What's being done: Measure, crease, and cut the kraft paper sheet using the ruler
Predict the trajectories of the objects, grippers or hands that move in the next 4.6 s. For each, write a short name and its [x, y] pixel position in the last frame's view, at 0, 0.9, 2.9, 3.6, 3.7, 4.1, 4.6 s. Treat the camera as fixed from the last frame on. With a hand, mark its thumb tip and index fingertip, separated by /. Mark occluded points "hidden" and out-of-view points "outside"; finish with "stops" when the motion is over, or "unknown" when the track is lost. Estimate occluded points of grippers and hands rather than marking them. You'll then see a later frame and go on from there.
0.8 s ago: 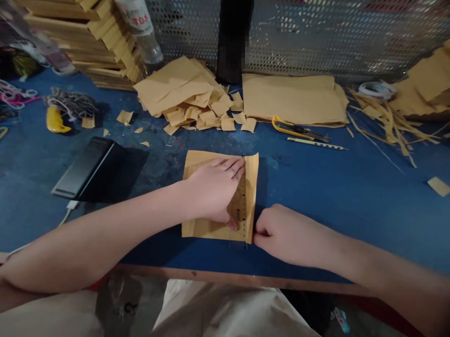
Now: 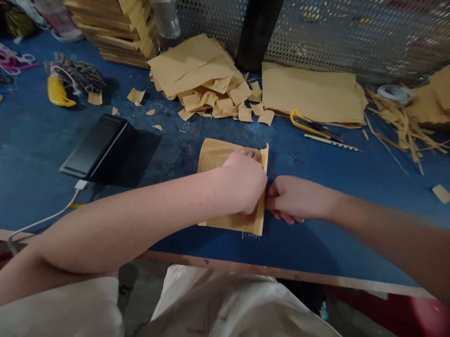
clear plastic ruler: [253, 195] [254, 194] [326, 238] [264, 201] [259, 199] [247, 203] [248, 205]
left hand: [246, 218]/[255, 186] [246, 213]/[249, 180] [238, 194]/[256, 197] [247, 201]/[253, 201] [248, 203]/[250, 203] [250, 214]/[259, 192] [248, 215]/[260, 191]
right hand: [269, 208]/[279, 219] [269, 229]/[281, 244] [354, 309]/[380, 306] [262, 254]/[261, 235] [256, 255]/[255, 235] [236, 262]/[240, 233] [242, 264]/[243, 233]

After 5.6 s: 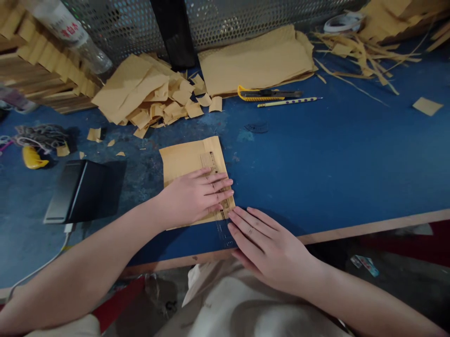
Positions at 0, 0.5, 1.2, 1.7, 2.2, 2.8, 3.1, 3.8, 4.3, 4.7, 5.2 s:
clear plastic ruler: [218, 199] [219, 199] [218, 196] [219, 185] [219, 185] stops
small clear plastic protractor: [256, 127] [256, 127] [256, 127] [256, 127] [256, 127] [256, 127] [256, 127] [265, 128] [246, 192] [242, 198] [238, 184]
left hand: [223, 205]/[233, 194] [223, 206]/[232, 195] [224, 198]/[231, 165] [224, 188]/[223, 155] [228, 217]/[222, 154] [228, 211]/[219, 148] [228, 211]/[219, 148] [228, 211]/[220, 147] [229, 207]/[220, 148] stops
right hand: [235, 248]/[228, 227] [239, 248]/[229, 226] [236, 247]/[226, 222] [234, 243]/[227, 213] [235, 239]/[228, 212] [238, 239]/[231, 219] [248, 175]/[240, 169] [253, 133]/[259, 130] [242, 201]/[251, 201] [241, 202]/[254, 202] [238, 191]/[247, 192]

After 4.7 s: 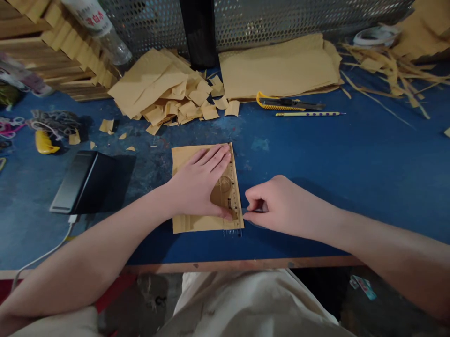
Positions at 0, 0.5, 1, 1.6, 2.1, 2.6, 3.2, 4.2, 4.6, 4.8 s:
small clear plastic protractor: [252, 211] [249, 195] [254, 217] [252, 220] [252, 209] [253, 217] [252, 218] [240, 161] [237, 147] [240, 140]
right hand: [250, 213]/[264, 216] [247, 201]/[257, 204] [253, 219]/[263, 223] [249, 223]/[257, 226] [248, 217]/[258, 221] [249, 218]/[260, 224] [249, 220]/[259, 225] [235, 160]/[241, 159] [231, 145]/[238, 143] [231, 137]/[238, 136]

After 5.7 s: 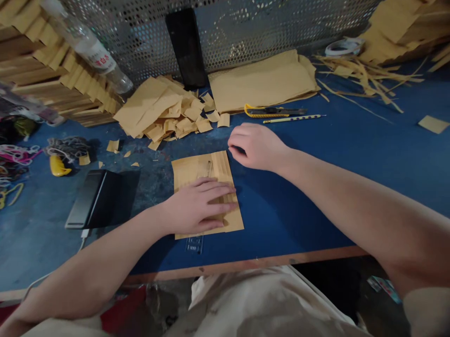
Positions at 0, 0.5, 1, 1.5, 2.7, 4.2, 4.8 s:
kraft paper sheet: [207, 195] [206, 194] [207, 194] [208, 195] [215, 194] [216, 190] [217, 184]
clear plastic ruler: [200, 206] [202, 211] [198, 207] [201, 212] [203, 221] [213, 209] [213, 209]
left hand: [225, 224]/[237, 209] [225, 226]/[242, 215] [229, 220]/[237, 193] [220, 213]/[236, 192] [224, 225]/[245, 216] [177, 164]/[185, 159] [187, 165]/[191, 166]
right hand: [230, 149]/[228, 153] [219, 167]/[214, 164] [219, 163]/[214, 156] [225, 154]/[216, 155] [239, 164]/[240, 168] [238, 158]/[215, 147] [237, 154]/[227, 150]

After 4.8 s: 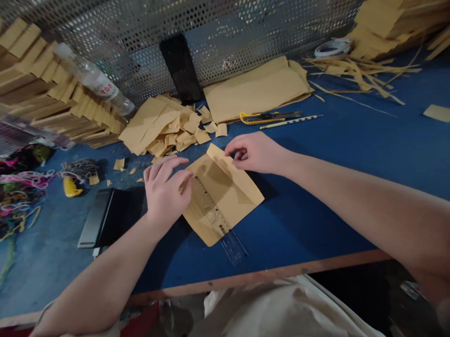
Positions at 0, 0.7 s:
kraft paper sheet: [219, 194] [199, 190]
clear plastic ruler: [217, 218] [200, 210]
left hand: [188, 178]/[193, 178] [203, 193]/[211, 193]
right hand: [237, 162]/[227, 160] [261, 122]/[254, 117]

